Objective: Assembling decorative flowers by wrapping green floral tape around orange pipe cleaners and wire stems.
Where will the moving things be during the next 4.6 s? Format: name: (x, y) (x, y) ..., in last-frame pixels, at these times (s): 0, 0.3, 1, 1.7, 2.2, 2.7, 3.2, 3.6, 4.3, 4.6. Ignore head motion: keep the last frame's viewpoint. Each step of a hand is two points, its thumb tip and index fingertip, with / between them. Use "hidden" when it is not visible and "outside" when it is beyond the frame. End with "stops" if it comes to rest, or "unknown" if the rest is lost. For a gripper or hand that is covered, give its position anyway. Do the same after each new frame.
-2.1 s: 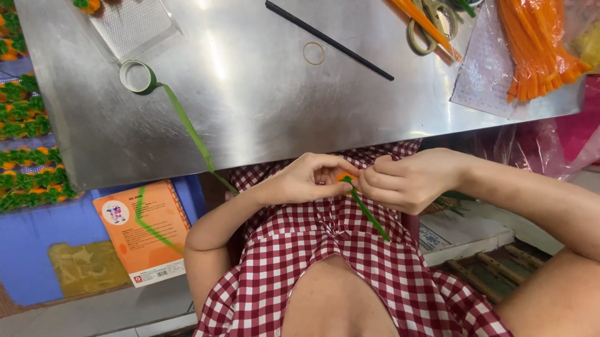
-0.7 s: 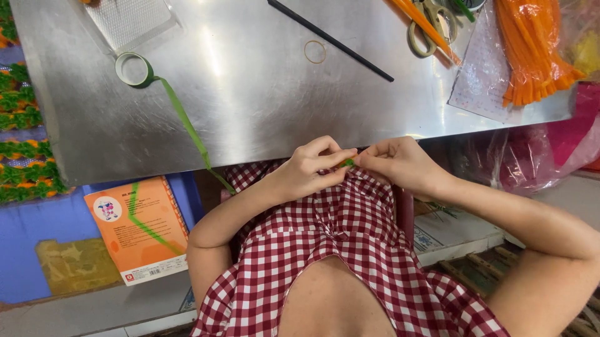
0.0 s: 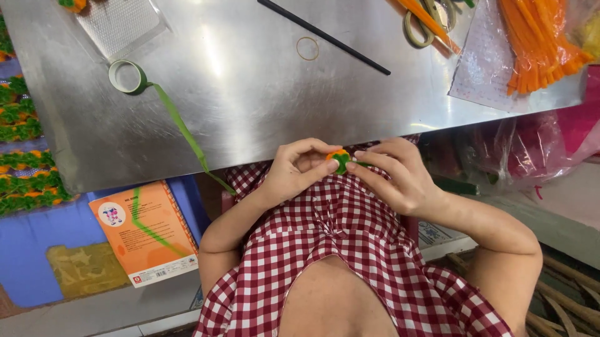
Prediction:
orange pipe-cleaner flower with green stem: (339, 160) (338, 167) (335, 151) (333, 157) (343, 168) (346, 171) (345, 159) (343, 158) (345, 186) (343, 191)
left hand: (336, 165)/(341, 146) (327, 161)/(345, 151) (331, 155)/(332, 148) (321, 150)/(336, 142) (339, 170)/(345, 150) (343, 168)/(348, 153) (340, 160)/(343, 147) (343, 160)/(346, 148) (348, 199)/(356, 170) (342, 185)/(350, 174)
right hand: (356, 169)/(350, 163) (355, 177)/(344, 172) (341, 154)/(341, 152) (339, 165)/(335, 163) (370, 166)/(356, 165) (363, 172)/(357, 165) (355, 162)/(354, 152) (351, 158)/(352, 154) (372, 191)/(359, 187) (368, 205)/(357, 189)

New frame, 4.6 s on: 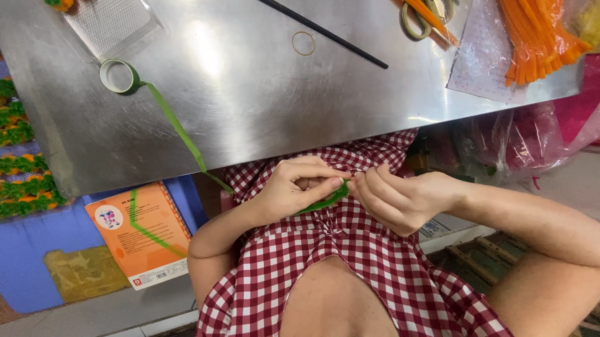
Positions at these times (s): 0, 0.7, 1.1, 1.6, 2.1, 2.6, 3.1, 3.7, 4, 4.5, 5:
orange pipe-cleaner flower with green stem: (339, 188) (342, 182) (341, 177) (343, 184) (349, 174) (343, 178) (341, 153) (327, 140) (329, 144) (336, 147) (330, 145)
left hand: (339, 181)/(346, 170) (340, 194)/(351, 180) (345, 187)/(350, 170) (344, 178)/(350, 167) (344, 179)/(349, 165) (343, 171)/(347, 160) (339, 158)/(336, 156) (322, 139)/(323, 123) (327, 144)/(324, 134) (342, 152)/(336, 153) (325, 130)/(329, 149)
right hand: (366, 201)/(354, 185) (363, 186)/(356, 183) (359, 181)/(355, 181) (367, 198)/(358, 186) (355, 180)/(352, 179) (364, 185)/(355, 181) (346, 153)/(345, 150) (336, 148)/(333, 140) (342, 153)/(335, 149) (347, 151)/(349, 162) (336, 150)/(330, 149)

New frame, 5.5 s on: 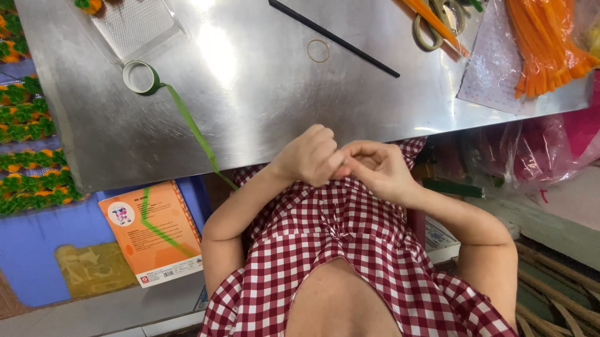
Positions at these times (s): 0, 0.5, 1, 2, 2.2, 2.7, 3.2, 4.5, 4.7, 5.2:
orange pipe-cleaner flower with green stem: (340, 151) (338, 151) (335, 151) (325, 151) (327, 151) (333, 160) (333, 166) (342, 181) (341, 181) (344, 157)
left hand: (348, 174)/(341, 155) (321, 135)/(332, 147) (336, 140)/(338, 158) (312, 146)/(332, 146) (312, 134)/(338, 154) (337, 171)/(342, 143) (330, 172)/(343, 143) (345, 198)/(353, 182) (343, 196)/(349, 183) (332, 161)/(340, 138)
right hand: (343, 159)/(338, 162) (334, 152)/(332, 149) (343, 153)/(340, 151) (332, 156)/(331, 153) (336, 159)/(336, 156) (345, 168)/(345, 163) (343, 176)/(339, 171) (346, 184)/(348, 182) (345, 188)/(349, 183) (352, 155)/(364, 154)

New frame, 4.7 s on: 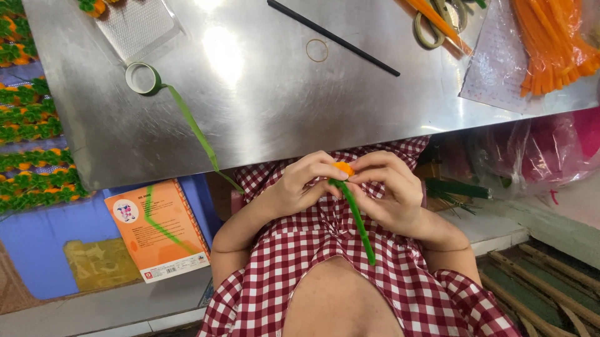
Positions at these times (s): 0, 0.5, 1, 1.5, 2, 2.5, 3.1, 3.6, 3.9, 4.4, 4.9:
orange pipe-cleaner flower with green stem: (342, 175) (346, 151) (351, 142) (350, 118) (340, 62) (345, 45) (333, 77) (388, 51) (362, 37) (276, 18) (266, 36)
left hand: (345, 190)/(351, 177) (333, 155)/(341, 132) (349, 167)/(359, 158) (308, 122)/(312, 120) (323, 118)/(325, 115) (231, 148)/(231, 126) (228, 125)/(208, 94) (248, 142)/(243, 116) (264, 89)/(222, 53) (290, 54)/(273, 20) (249, 6)/(274, 32)
right hand: (346, 182)/(350, 176) (354, 149)/(366, 148) (352, 149)/(368, 149) (355, 120)/(363, 114) (338, 73)/(325, 74) (348, 63)/(340, 67) (349, 82)/(344, 79) (392, 69)/(383, 74) (369, 50)/(361, 54) (279, 26)/(275, 34) (267, 44)/(267, 47)

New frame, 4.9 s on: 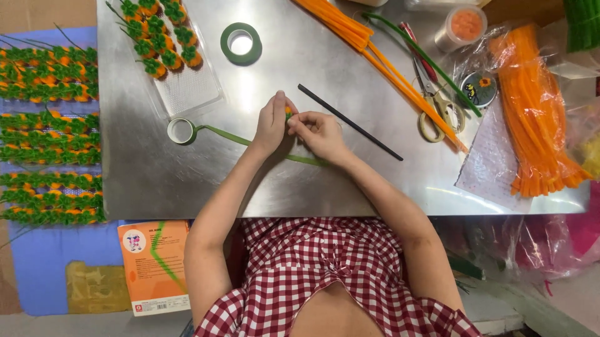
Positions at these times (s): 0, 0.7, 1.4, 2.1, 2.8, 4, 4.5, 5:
orange pipe-cleaner flower with green stem: (289, 114) (283, 113) (295, 118) (297, 116) (295, 119) (291, 109) (310, 103) (331, 84)
black stick: (351, 123) (351, 123) (351, 123) (351, 123) (351, 123) (352, 108) (362, 97) (377, 89)
left hand: (279, 92)/(296, 111) (270, 96)/(298, 93) (290, 110)/(302, 100) (291, 117)/(295, 108) (282, 111)/(302, 110) (281, 100)/(298, 97) (303, 113)/(292, 82) (332, 159)/(324, 150)
right hand: (288, 120)/(288, 122) (317, 99)/(303, 108) (301, 117)/(298, 110) (302, 116)/(303, 117) (315, 112)/(307, 109) (316, 110)/(310, 114) (318, 105)/(314, 103) (336, 87)/(330, 95)

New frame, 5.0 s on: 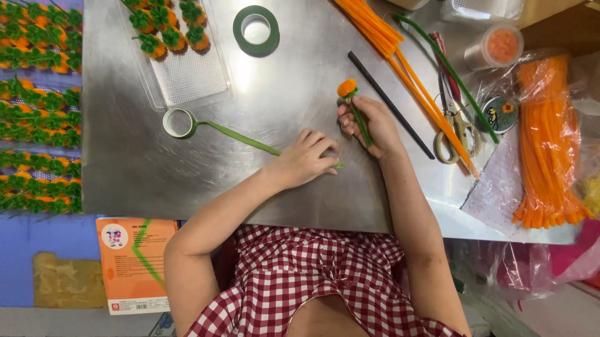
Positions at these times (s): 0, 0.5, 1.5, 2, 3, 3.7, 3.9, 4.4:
orange pipe-cleaner flower with green stem: (349, 92) (356, 95) (305, 137) (336, 76) (311, 105) stops
left hand: (340, 172)/(333, 161) (325, 135)/(322, 136) (284, 95)/(279, 69) (298, 97)/(294, 91) (315, 117)/(315, 111) (314, 113)/(312, 114) (313, 113)/(311, 117) (308, 113)/(309, 117)
right hand: (354, 96)/(347, 104) (355, 105)/(352, 108) (306, 144)/(291, 147) (338, 84)/(337, 88) (317, 113)/(319, 106) (314, 112)/(317, 108) (318, 112)/(319, 109) (313, 121)/(308, 118)

